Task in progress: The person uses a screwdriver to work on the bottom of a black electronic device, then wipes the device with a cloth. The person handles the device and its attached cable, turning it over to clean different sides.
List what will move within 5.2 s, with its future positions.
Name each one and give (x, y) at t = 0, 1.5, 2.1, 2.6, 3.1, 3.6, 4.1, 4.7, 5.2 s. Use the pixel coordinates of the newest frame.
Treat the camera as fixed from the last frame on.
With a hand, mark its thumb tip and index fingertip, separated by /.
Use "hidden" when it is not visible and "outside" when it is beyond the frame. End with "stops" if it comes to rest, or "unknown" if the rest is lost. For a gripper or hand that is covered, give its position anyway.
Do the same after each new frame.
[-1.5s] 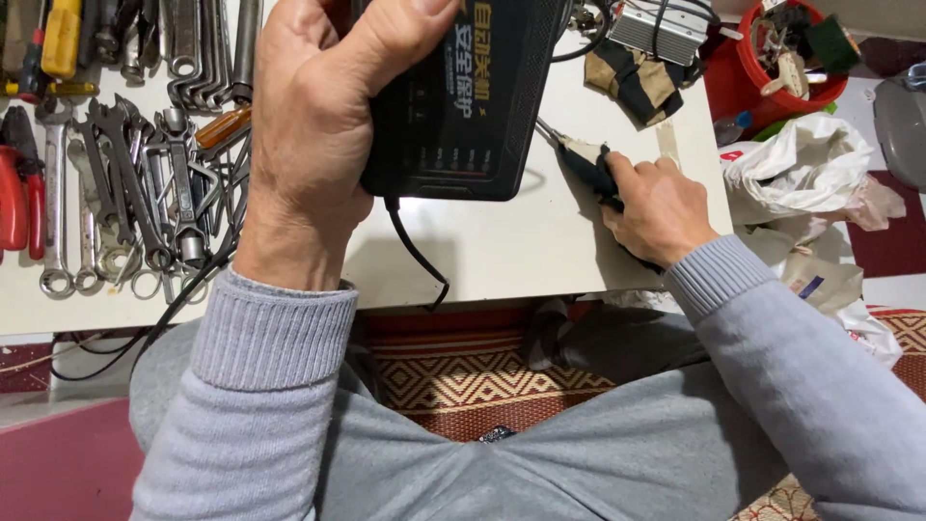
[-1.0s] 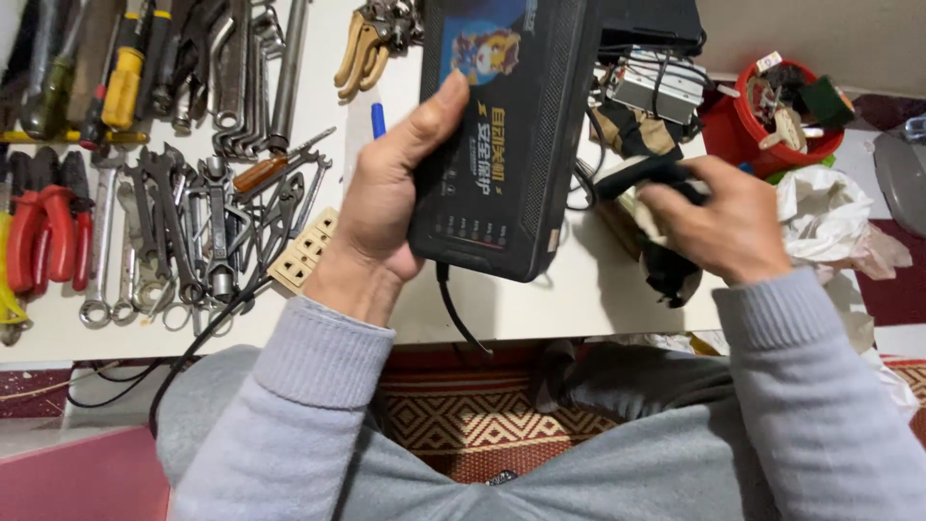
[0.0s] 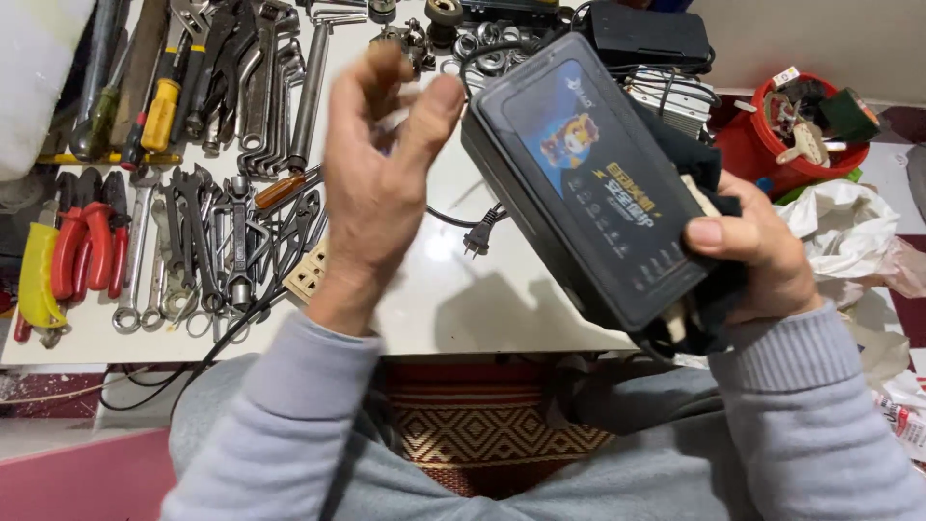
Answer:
black battery charger with attached cables: (590, 181) (604, 211) (586, 174) (589, 157) (584, 155) (572, 154) (579, 195) (591, 177) (574, 173)
black and beige cloth: (697, 239) (822, 157) (562, 163) (527, 215) (528, 222) (531, 194) (622, 115) (696, 78) (647, 147)
left hand: (428, 82)/(401, 52) (561, 171)/(551, 212) (504, 161)/(538, 195) (514, 180)/(528, 199) (500, 225)/(514, 161) (517, 160)/(529, 189) (531, 160)/(560, 190) (523, 152)/(561, 187) (513, 145)/(552, 184)
right hand: (691, 224)/(639, 181) (863, 144)/(798, 60) (585, 237)/(592, 219) (548, 285)/(556, 269) (556, 274)/(548, 238) (580, 247)/(559, 196) (643, 157)/(649, 96) (738, 67)/(746, 46) (629, 144)/(632, 130)

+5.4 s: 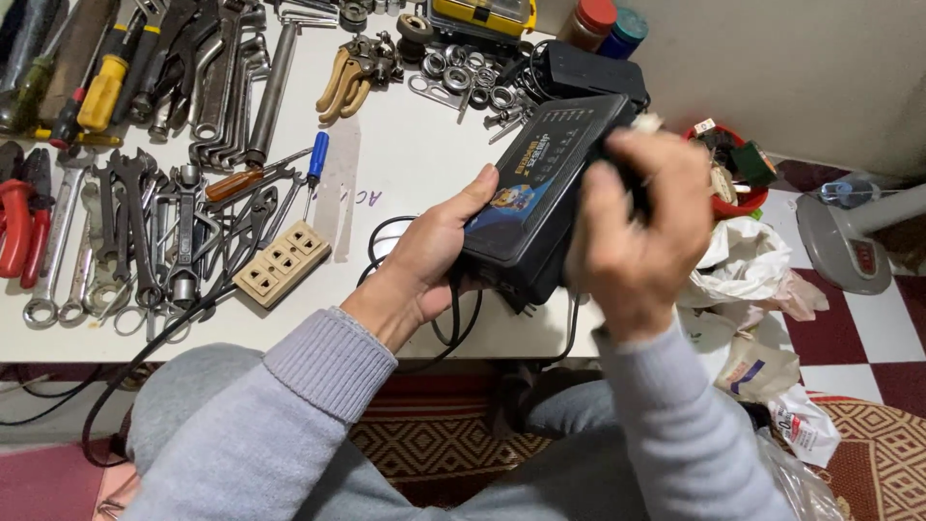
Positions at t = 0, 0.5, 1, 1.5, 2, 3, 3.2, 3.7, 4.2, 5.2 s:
black battery charger with attached cables: (544, 195) (545, 196) (544, 196) (520, 170) (503, 165) (515, 175) (512, 173) (505, 171) (496, 164) (526, 203)
black and beige cloth: (619, 181) (611, 178) (611, 189) (554, 220) (534, 223) (520, 355) (514, 354) (507, 352) (548, 232) (678, 180)
left hand: (491, 169)/(526, 203) (495, 165)/(521, 208) (497, 165)/(526, 206) (472, 157)/(503, 192) (472, 153)/(507, 201) (498, 165)/(525, 207) (504, 168)/(518, 206) (505, 168)/(509, 205) (495, 160)/(513, 174) (542, 237)/(542, 239)
right hand: (601, 169)/(620, 133) (624, 111)/(626, 109) (619, 129)/(621, 122) (500, 253)/(501, 235) (494, 241)/(495, 231) (500, 279)/(490, 288) (488, 276)/(486, 291) (493, 273)/(488, 286) (621, 223)/(620, 219) (741, 132)/(743, 148)

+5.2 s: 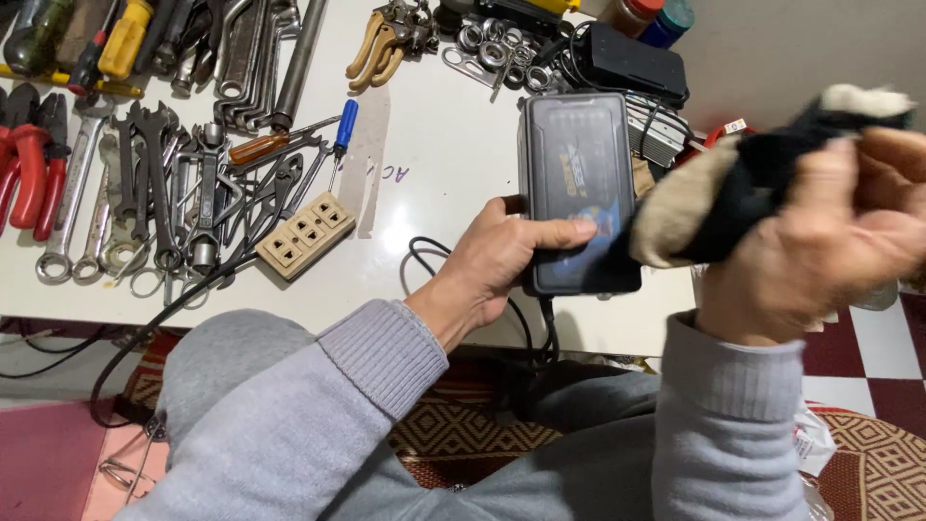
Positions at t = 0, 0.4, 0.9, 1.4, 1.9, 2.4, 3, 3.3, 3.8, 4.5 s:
black battery charger with attached cables: (580, 192) (568, 214) (586, 243) (589, 244) (587, 249) (586, 251) (598, 251) (607, 272) (607, 282) (591, 245)
black and beige cloth: (752, 181) (625, 221) (691, 223) (647, 229) (640, 237) (635, 245) (692, 250) (705, 261) (711, 263) (658, 241)
left hand: (597, 230)/(592, 232) (589, 201)/(545, 212) (598, 253)/(562, 203) (601, 288)/(573, 228) (593, 292)/(574, 219) (593, 297)/(579, 226) (599, 290)/(583, 215) (598, 310)/(594, 232) (595, 328)/(597, 261) (595, 284)/(582, 222)
right hand: (835, 135)/(834, 152) (626, 218)/(650, 179) (710, 196)/(710, 179) (647, 184)/(653, 199) (626, 185)/(635, 192) (621, 193)/(630, 206) (714, 193)/(719, 199) (702, 194)/(699, 194) (677, 216)/(676, 216) (673, 200)/(667, 187)

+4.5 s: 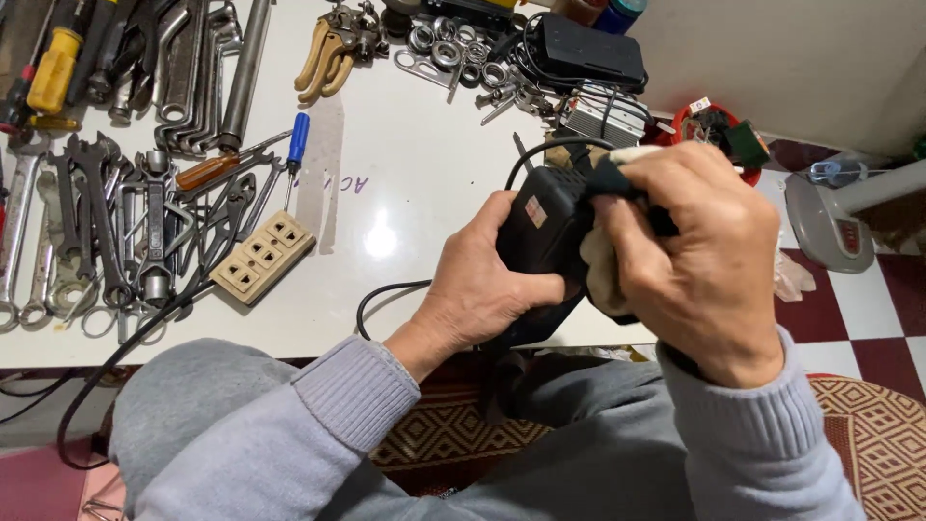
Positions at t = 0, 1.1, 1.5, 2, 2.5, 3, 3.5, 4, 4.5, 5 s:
black battery charger with attached cables: (550, 246) (449, 142) (501, 146) (592, 111) (597, 94) (560, 91) (553, 106) (553, 112) (542, 111) (520, 104)
black and beige cloth: (611, 239) (544, 278) stops
left hand: (556, 286)/(540, 223) (408, 77)/(437, 70) (468, 90)/(492, 84) (459, 58)/(415, 35) (485, 89)/(500, 78) (557, 154)/(501, 48) (523, 138)/(528, 133) (538, 129)/(547, 130) (528, 126)/(530, 105) (544, 141)/(492, 104)
right hand: (620, 197)/(613, 185) (564, 221)/(566, 198) (559, 247)/(535, 157) (654, 199)/(610, 124) (649, 193)/(613, 116) (602, 176)/(569, 136) (602, 176)/(558, 141) (625, 173)/(571, 155) (612, 169)/(544, 167) (585, 184)/(537, 163)

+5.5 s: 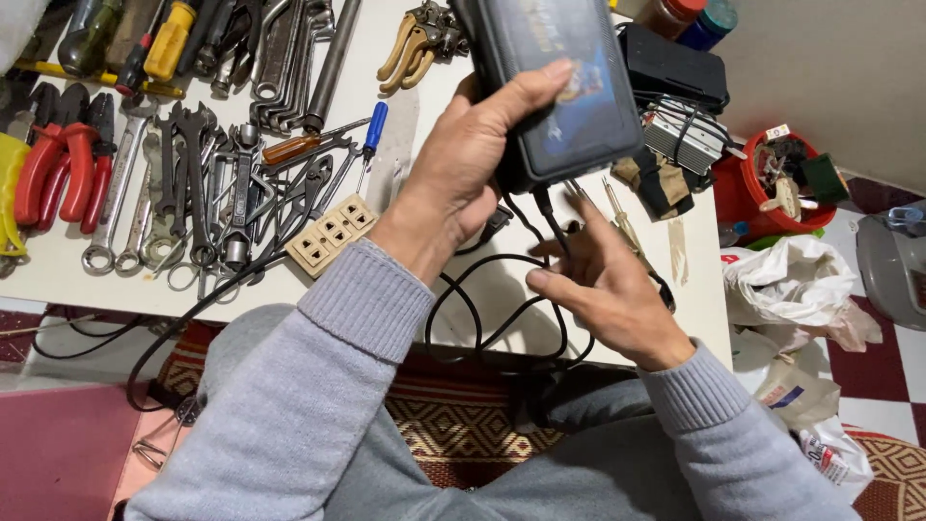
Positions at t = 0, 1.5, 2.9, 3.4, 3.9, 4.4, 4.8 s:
black battery charger with attached cables: (550, 65) (653, 136) (568, 93) (586, 128) (588, 125) (577, 121) (581, 138)
left hand: (568, 80)/(570, 74) (628, 170)/(619, 125) (581, 116)/(493, 90) (579, 113)/(541, 86) (579, 105)/(534, 69) (561, 95)/(528, 76) (568, 107)/(543, 105)
right hand: (534, 278)/(576, 177) (666, 225)/(635, 183) (557, 270)/(544, 254) (597, 279)/(583, 267) (521, 377)/(548, 323) (690, 345)/(659, 350) (723, 319)/(693, 272)

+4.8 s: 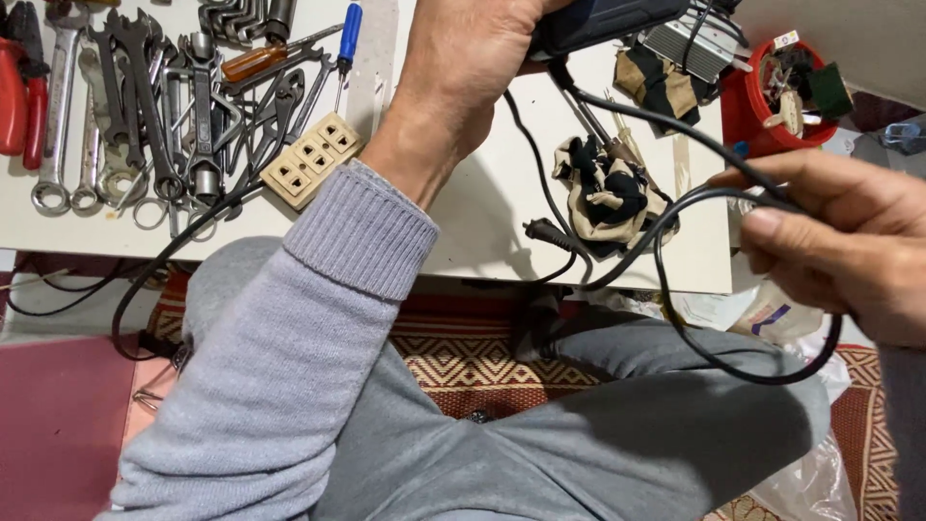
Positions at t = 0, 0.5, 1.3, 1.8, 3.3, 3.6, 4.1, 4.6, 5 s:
black battery charger with attached cables: (600, 17) outside outside outside outside outside (738, 119) (759, 130) (766, 137)
left hand: outside outside outside outside (662, 110)/outside (645, 42)/outside (674, 223)/(674, 50) (659, 231)/(675, 105) (712, 268)/(700, 99)
right hand: (748, 228)/(716, 181) (805, 193)/(757, 156) unknown

